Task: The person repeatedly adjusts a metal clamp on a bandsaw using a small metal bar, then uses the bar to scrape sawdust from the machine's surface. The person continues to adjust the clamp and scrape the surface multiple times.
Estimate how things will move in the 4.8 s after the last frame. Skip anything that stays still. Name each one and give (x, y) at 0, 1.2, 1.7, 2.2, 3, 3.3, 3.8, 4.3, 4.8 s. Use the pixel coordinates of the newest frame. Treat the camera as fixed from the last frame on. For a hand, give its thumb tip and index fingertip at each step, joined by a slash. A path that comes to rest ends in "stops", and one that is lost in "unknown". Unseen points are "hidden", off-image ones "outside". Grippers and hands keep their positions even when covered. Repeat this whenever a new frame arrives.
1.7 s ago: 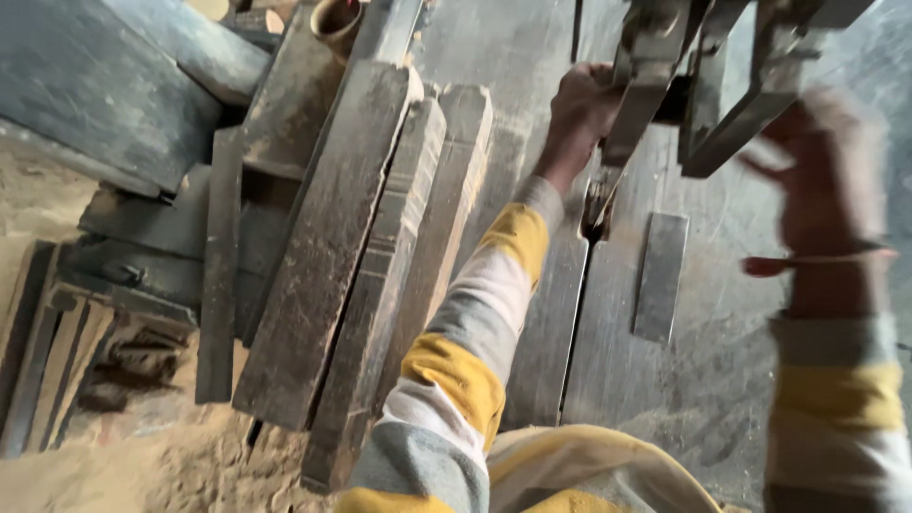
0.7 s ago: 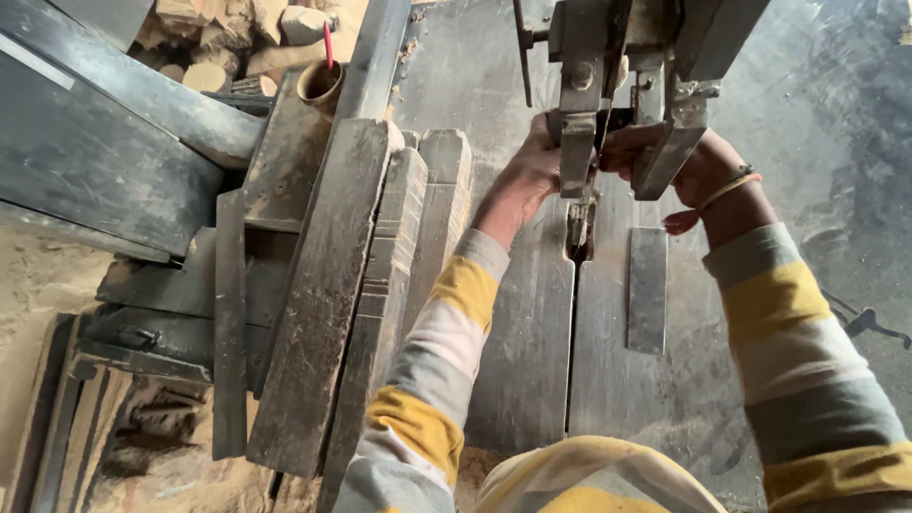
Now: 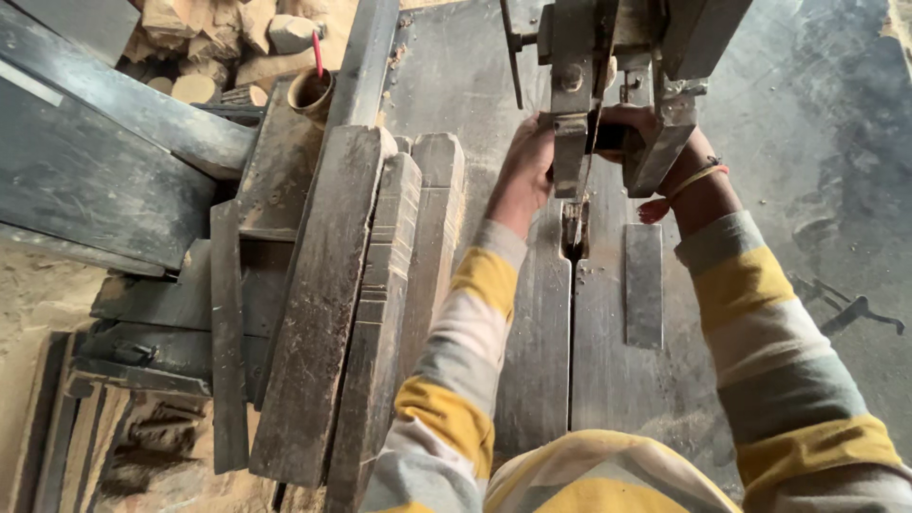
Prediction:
left hand: (573, 116)/(574, 118) (585, 111)/(586, 114) (594, 109)/(609, 123) (592, 107)/(615, 121) (600, 105)/(613, 132) (597, 107)/(616, 129) (597, 100)/(616, 111) (603, 111)/(613, 121) (593, 127)/(610, 129)
right hand: (605, 140)/(588, 121) (609, 146)/(595, 113) (634, 151)/(628, 128) (623, 165)/(623, 145) (696, 179)/(727, 139) (626, 152)/(670, 115) (634, 138)/(674, 110) (640, 144)/(679, 114) (642, 149)/(687, 119)

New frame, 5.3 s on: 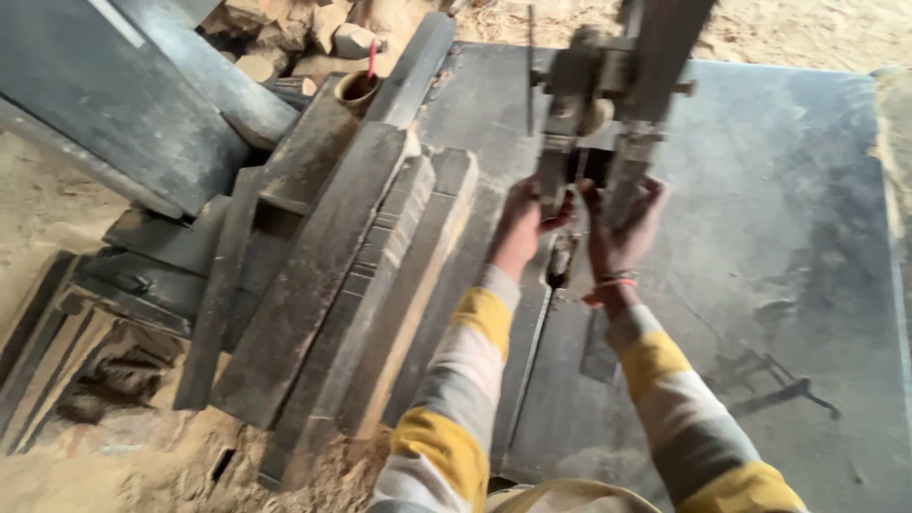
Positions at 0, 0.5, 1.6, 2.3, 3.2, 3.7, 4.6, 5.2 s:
left hand: (538, 177)/(558, 180) (517, 177)/(525, 186) (529, 181)/(540, 174) (555, 181)/(552, 174) (539, 189)/(549, 198) (533, 159)/(537, 178) (657, 182)/(664, 151) (644, 154)/(643, 122)
right hand: (585, 184)/(636, 177) (579, 198)/(625, 174) (589, 163)/(583, 167) (582, 168)/(581, 165) (581, 167)/(575, 169) (628, 126)/(669, 114) (602, 191)/(616, 147) (596, 196)/(607, 141)

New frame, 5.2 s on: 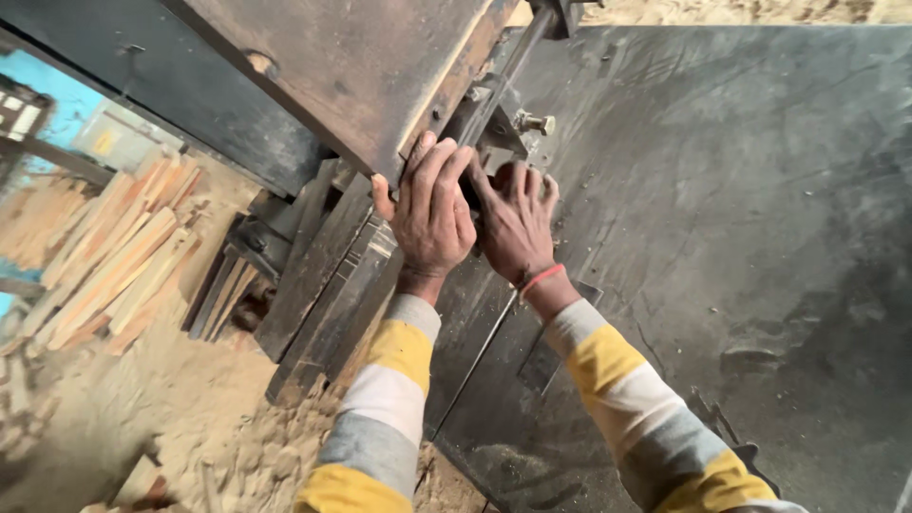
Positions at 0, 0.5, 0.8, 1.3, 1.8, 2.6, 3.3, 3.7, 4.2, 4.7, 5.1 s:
left hand: (455, 184)/(460, 144) (440, 193)/(447, 159) (437, 193)/(446, 161) (441, 191)/(452, 164) (441, 191)/(456, 169) unknown
right hand: (484, 206)/(475, 150) (463, 220)/(465, 162) (464, 220)/(468, 159) (468, 227)/(464, 171) (468, 233)/(462, 173) (468, 230)/(464, 181) (466, 226)/(462, 177) (467, 219)/(462, 166) (474, 220)/(461, 167) (536, 168)/(474, 135) (548, 165)/(490, 148)

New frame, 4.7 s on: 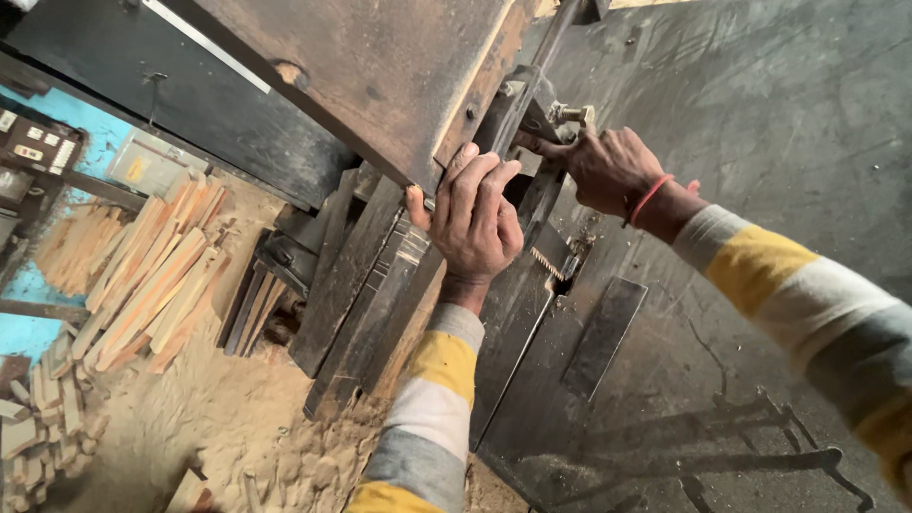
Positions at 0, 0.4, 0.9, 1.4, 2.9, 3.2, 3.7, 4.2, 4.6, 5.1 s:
flat rectangular metal bar: (604, 338) (604, 338) (604, 338) (604, 338) (634, 321) (695, 319) outside outside outside (606, 10)
left hand: (497, 186)/(514, 160) (496, 187)/(513, 161) (499, 184)/(518, 159) (501, 189)/(516, 168) (510, 178)/(525, 164) (511, 181)/(526, 168) (519, 192)/(531, 172) stops
right hand: (591, 165)/(527, 130) (604, 162)/(542, 145) (584, 188)/(542, 130) (559, 139)/(515, 79) (660, 341)/(658, 326) (704, 316)/(703, 296) outside outside outside outside

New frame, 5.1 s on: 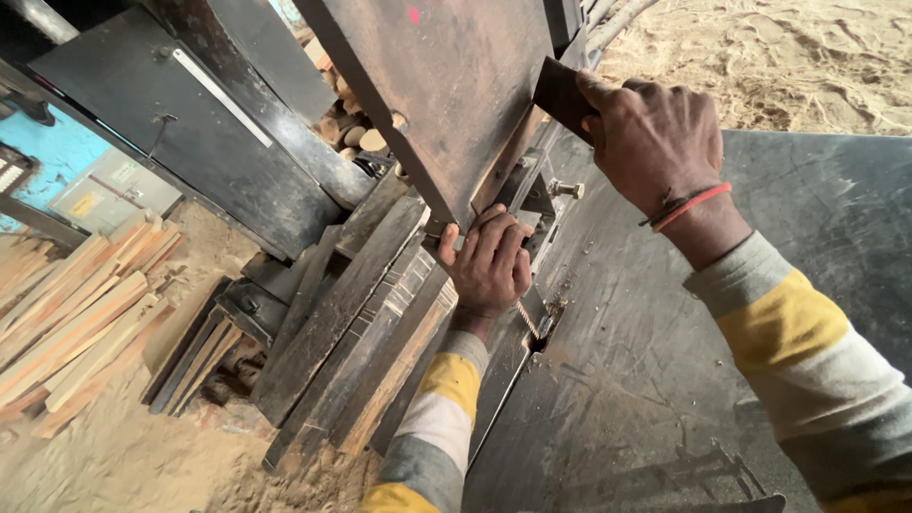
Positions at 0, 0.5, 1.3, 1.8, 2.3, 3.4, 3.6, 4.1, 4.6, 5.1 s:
flat rectangular metal bar: (610, 123) (606, 126) (611, 169) (595, 227) (587, 236) (585, 238) (587, 239) (586, 227) (631, 115) (641, 92)
right hand: (597, 112)/(585, 78) (597, 105)/(600, 76) (581, 143)/(584, 115) (560, 189)/(561, 161) (548, 231)/(563, 180) (556, 244)/(566, 170) (556, 247)/(566, 173) (567, 231)/(570, 166) (602, 124)/(626, 66) (616, 107)/(630, 54)

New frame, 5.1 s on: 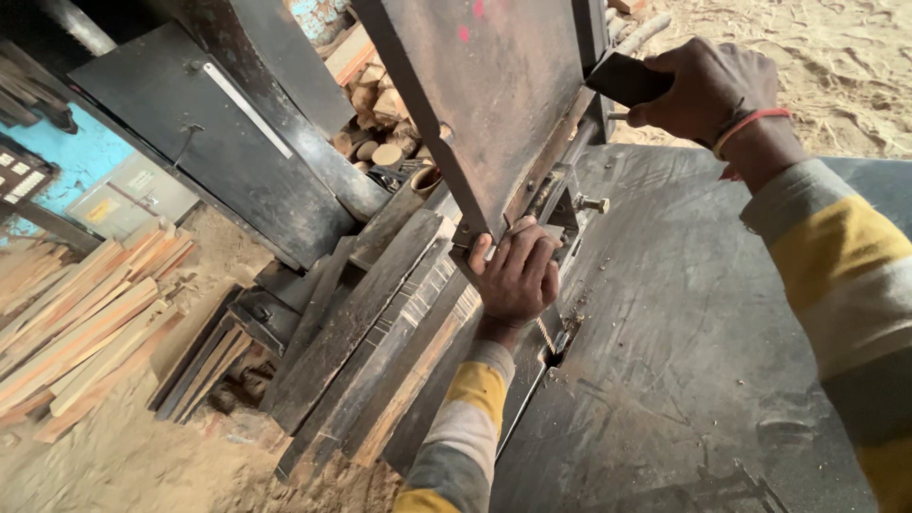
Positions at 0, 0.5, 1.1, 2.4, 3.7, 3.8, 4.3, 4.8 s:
flat rectangular metal bar: (663, 105) (654, 118) (626, 192) (646, 303) (615, 263) (630, 258) (632, 219) (620, 246)
left hand: (549, 253)/(554, 245) (549, 252)/(554, 244) (551, 248)/(560, 242) (445, 235)/(446, 223) (444, 237)/(453, 224) stops
right hand: (633, 123)/(645, 74) (630, 139)/(639, 91) (595, 218)/(595, 152) (621, 320)/(638, 304) (607, 274)/(616, 201) (622, 263)/(621, 194) (608, 229)/(599, 176) (603, 248)/(596, 200)

